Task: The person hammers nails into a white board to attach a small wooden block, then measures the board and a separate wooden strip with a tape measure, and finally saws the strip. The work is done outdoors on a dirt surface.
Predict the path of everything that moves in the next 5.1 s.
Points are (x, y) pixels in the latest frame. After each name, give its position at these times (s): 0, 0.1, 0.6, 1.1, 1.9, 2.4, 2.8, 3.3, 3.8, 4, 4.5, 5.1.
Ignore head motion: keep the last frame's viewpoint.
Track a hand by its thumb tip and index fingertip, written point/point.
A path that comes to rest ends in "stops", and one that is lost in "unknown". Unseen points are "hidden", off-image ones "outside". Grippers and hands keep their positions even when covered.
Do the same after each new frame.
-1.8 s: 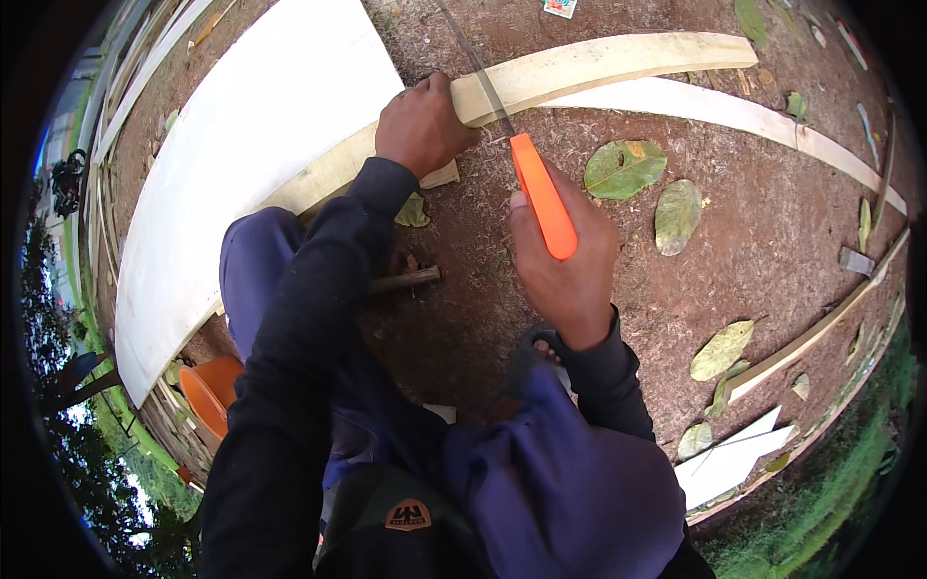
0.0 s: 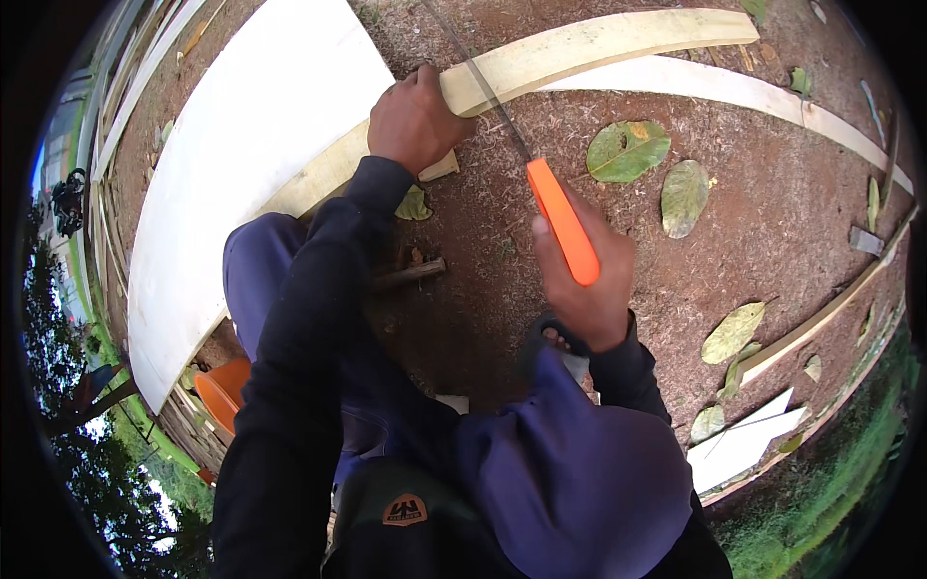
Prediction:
hand saw with orange handle: (527, 156) (554, 222) (515, 102) (493, 72) (688, 265) (666, 121) (572, 251) (563, 217) (549, 189) (558, 196) (536, 177) (524, 208)
pale wooden strip: (471, 87) (474, 87) (473, 76) (477, 80) (473, 92) (475, 96) (472, 99) (460, 88) (461, 96) (462, 93) (463, 87) (458, 104)
left hand: (470, 120)/(433, 87) (470, 122)/(433, 88) (471, 111)/(434, 82) (477, 110)/(441, 80) (490, 116)/(452, 81) (496, 111)/(461, 79) (489, 122)/(453, 80) (479, 116)/(435, 82) (474, 120)/(437, 87) (476, 120)/(437, 86) (472, 117)/(434, 77) (462, 139)/(427, 90)
right hand: (536, 224)/(543, 173) (557, 272)/(567, 217) (530, 191)/(540, 145) (497, 127)/(502, 99) (677, 371)/(684, 348) (723, 268)/(720, 230) (623, 359)/(612, 341) (607, 330)/(611, 286) (576, 281)/(589, 225) (581, 288)/(593, 233) (562, 261)/(570, 215) (541, 313)/(556, 253)

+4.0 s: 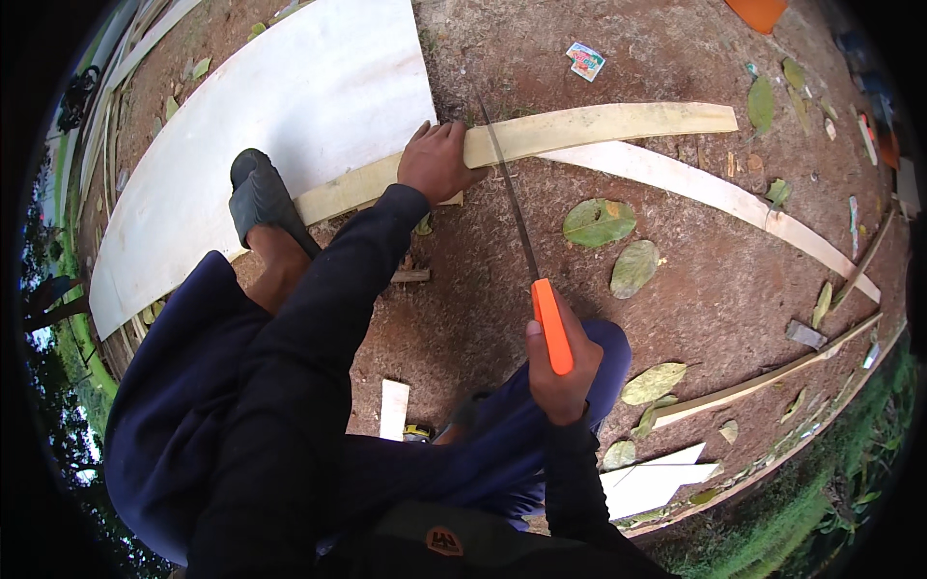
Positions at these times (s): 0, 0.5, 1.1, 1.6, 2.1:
hand saw with orange handle: (530, 258) (519, 241) (505, 263) (506, 261) (509, 283)
left hand: (483, 171)/(461, 133) (481, 167)/(460, 123) (468, 183)/(452, 134) (462, 180)/(450, 139) (462, 176)/(448, 139)
right hand: (530, 323)/(548, 289) (522, 302)/(535, 272) (500, 334)/(519, 297) (502, 313)/(519, 277) (503, 330)/(519, 292)

